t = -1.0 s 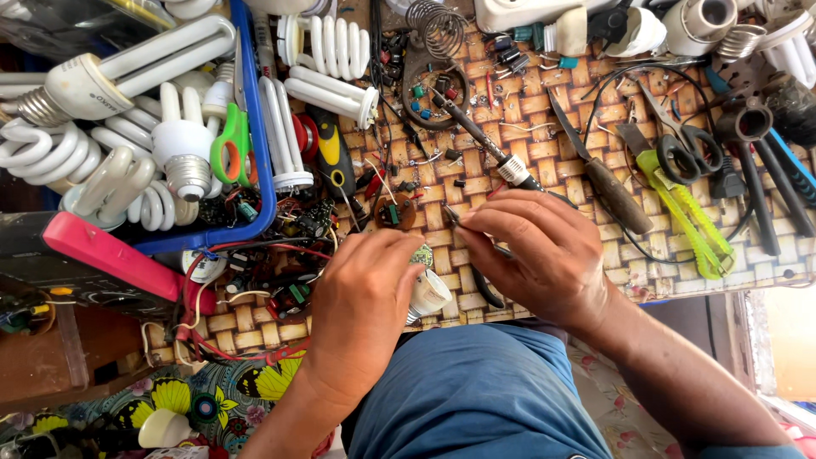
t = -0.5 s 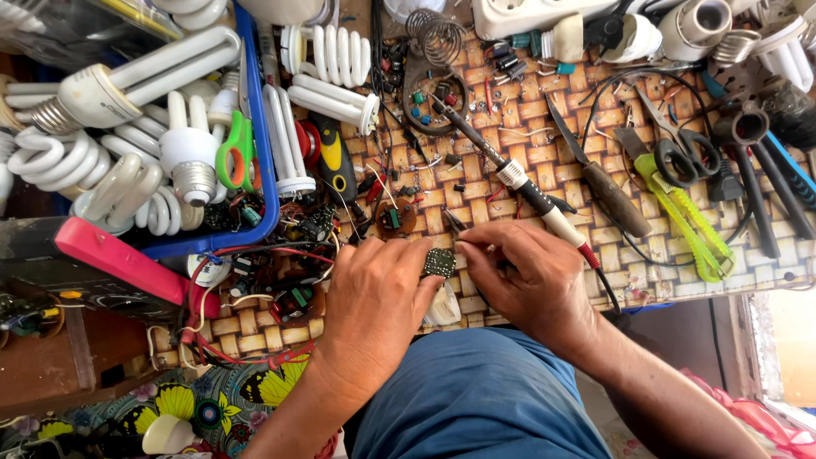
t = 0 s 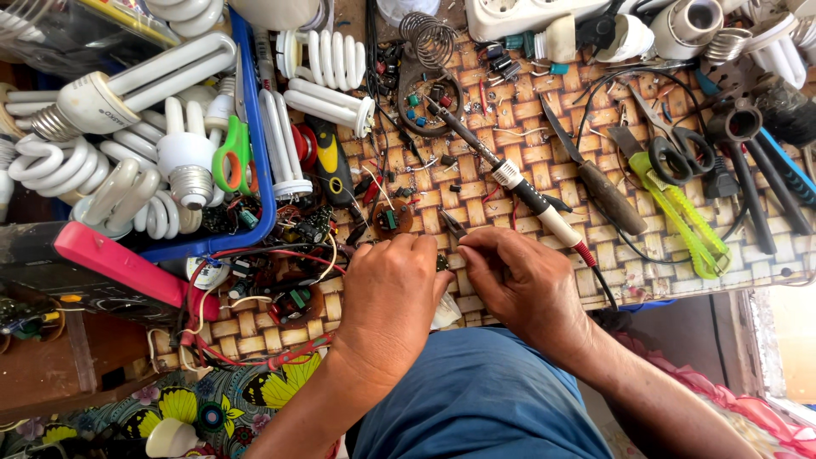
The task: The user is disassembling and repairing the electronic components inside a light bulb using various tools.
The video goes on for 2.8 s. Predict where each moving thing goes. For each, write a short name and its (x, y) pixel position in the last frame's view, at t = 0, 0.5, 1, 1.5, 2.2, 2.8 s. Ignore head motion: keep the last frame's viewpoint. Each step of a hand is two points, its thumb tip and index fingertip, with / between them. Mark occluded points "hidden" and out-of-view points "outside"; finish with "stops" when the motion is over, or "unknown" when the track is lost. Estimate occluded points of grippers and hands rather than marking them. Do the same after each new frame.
white bulb base with wired circuit board: (445, 291) (446, 273) (424, 300) (399, 291) (416, 219) (392, 245)
left hand: (448, 281)/(428, 252) (444, 278)/(448, 245) (422, 288)/(429, 236) (396, 251)/(424, 243) (440, 257)/(427, 221) (431, 264)/(408, 233)
right hand: (462, 243)/(460, 241) (477, 241)/(473, 239) (455, 270)/(455, 260) (448, 242)/(446, 232) (474, 219)/(479, 215) (464, 233)/(469, 222)

